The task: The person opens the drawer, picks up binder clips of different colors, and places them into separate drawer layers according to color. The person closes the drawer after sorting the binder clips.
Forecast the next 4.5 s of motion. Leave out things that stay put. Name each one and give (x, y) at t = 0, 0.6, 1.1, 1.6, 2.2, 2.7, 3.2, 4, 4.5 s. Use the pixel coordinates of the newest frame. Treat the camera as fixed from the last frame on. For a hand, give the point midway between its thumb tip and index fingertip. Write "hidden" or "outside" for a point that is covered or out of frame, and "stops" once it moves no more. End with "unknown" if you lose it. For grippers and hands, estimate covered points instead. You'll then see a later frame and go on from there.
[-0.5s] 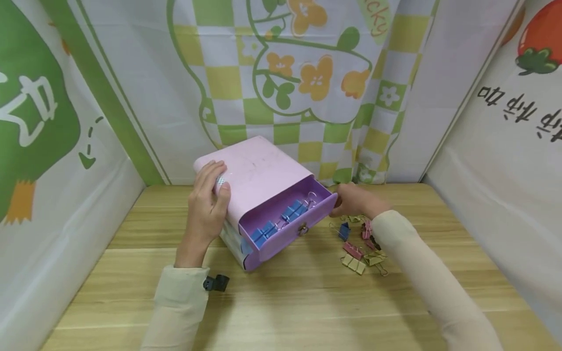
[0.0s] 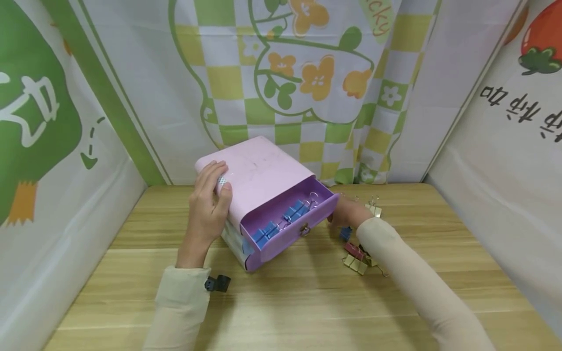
blue binder clip: (346, 234) (345, 233) (331, 233) (331, 235) (334, 221) (340, 200) (338, 175) (312, 188) (310, 189)
right hand: (323, 220) (326, 220) (327, 221) (327, 225) (332, 211) (337, 191) (338, 169) (311, 177) (308, 179)

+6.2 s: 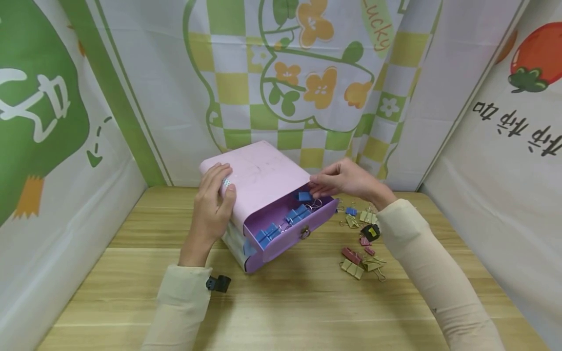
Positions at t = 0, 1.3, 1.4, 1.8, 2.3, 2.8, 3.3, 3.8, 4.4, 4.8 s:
blue binder clip: hidden hidden hidden hidden hidden hidden hidden hidden (325, 192) (329, 179)
right hand: (303, 184) (333, 194) (333, 196) (334, 198) (331, 199) (328, 203) (323, 206) (322, 199) (325, 187) (328, 170)

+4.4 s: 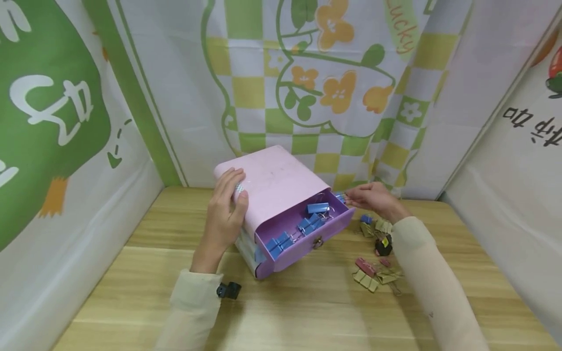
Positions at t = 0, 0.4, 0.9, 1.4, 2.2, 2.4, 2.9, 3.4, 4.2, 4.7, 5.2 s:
blue binder clip: (340, 198) (344, 185) (337, 183) (315, 206) (293, 230) stops
blue binder clip: (366, 219) (366, 219) (366, 219) (366, 219) (366, 219) (366, 219) (366, 219) (366, 219) (366, 219) (366, 219) (355, 225)
right hand: (340, 192) (344, 176) (338, 171) (315, 192) (288, 218) (288, 218) (323, 185) (349, 180) (358, 200) (357, 210) (349, 217)

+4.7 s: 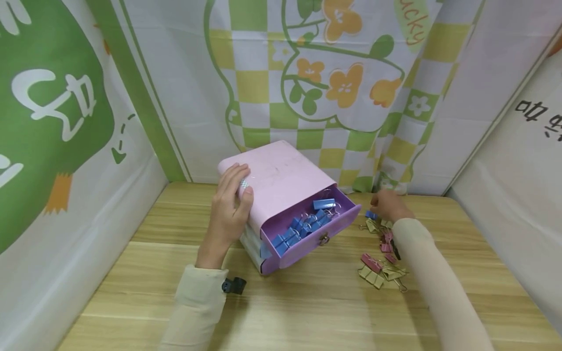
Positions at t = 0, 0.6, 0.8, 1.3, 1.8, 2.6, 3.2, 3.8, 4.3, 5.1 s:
blue binder clip: (371, 215) (361, 222) (360, 216) (357, 191) (356, 179) (319, 203) (318, 212) stops
right hand: (362, 206) (354, 213) (352, 207) (353, 187) (353, 175) (316, 195) (308, 199) (327, 202) (326, 235) (316, 248)

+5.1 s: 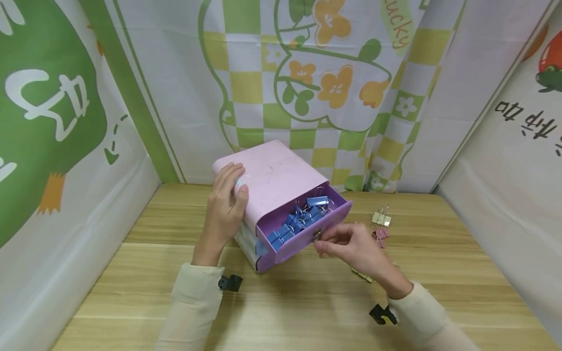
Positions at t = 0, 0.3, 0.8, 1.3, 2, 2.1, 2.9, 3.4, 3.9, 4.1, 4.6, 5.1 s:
purple top drawer: (305, 227) (305, 227) (304, 225) (301, 219) (296, 210) stops
right hand: (310, 244) (311, 245) (313, 239) (305, 232) (294, 221) (292, 219) (293, 217) (293, 230) (287, 236) (285, 238) (288, 239) (291, 242)

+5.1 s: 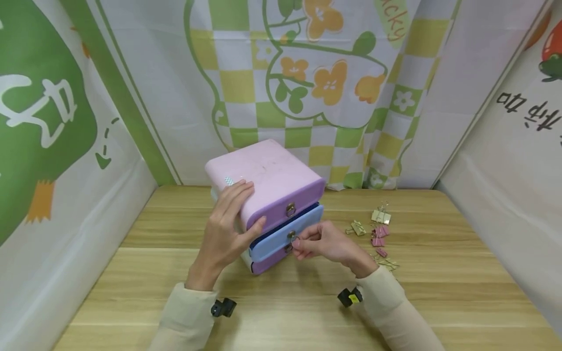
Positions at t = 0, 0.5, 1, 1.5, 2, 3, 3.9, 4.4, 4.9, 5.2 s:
light blue drawer: (287, 234) (291, 239) (297, 245) stops
yellow binder clip: (358, 228) (358, 228) (358, 228) (358, 228) (358, 228) (358, 228) (353, 223) (348, 204) (327, 216) (311, 232)
left hand: (252, 203) (253, 203) (254, 204) (254, 204) (248, 202) (236, 195) unknown
right hand: (287, 244) (294, 254) (307, 270) (310, 277) (327, 267) (346, 221) (352, 216) (348, 202) (327, 209) (312, 220)

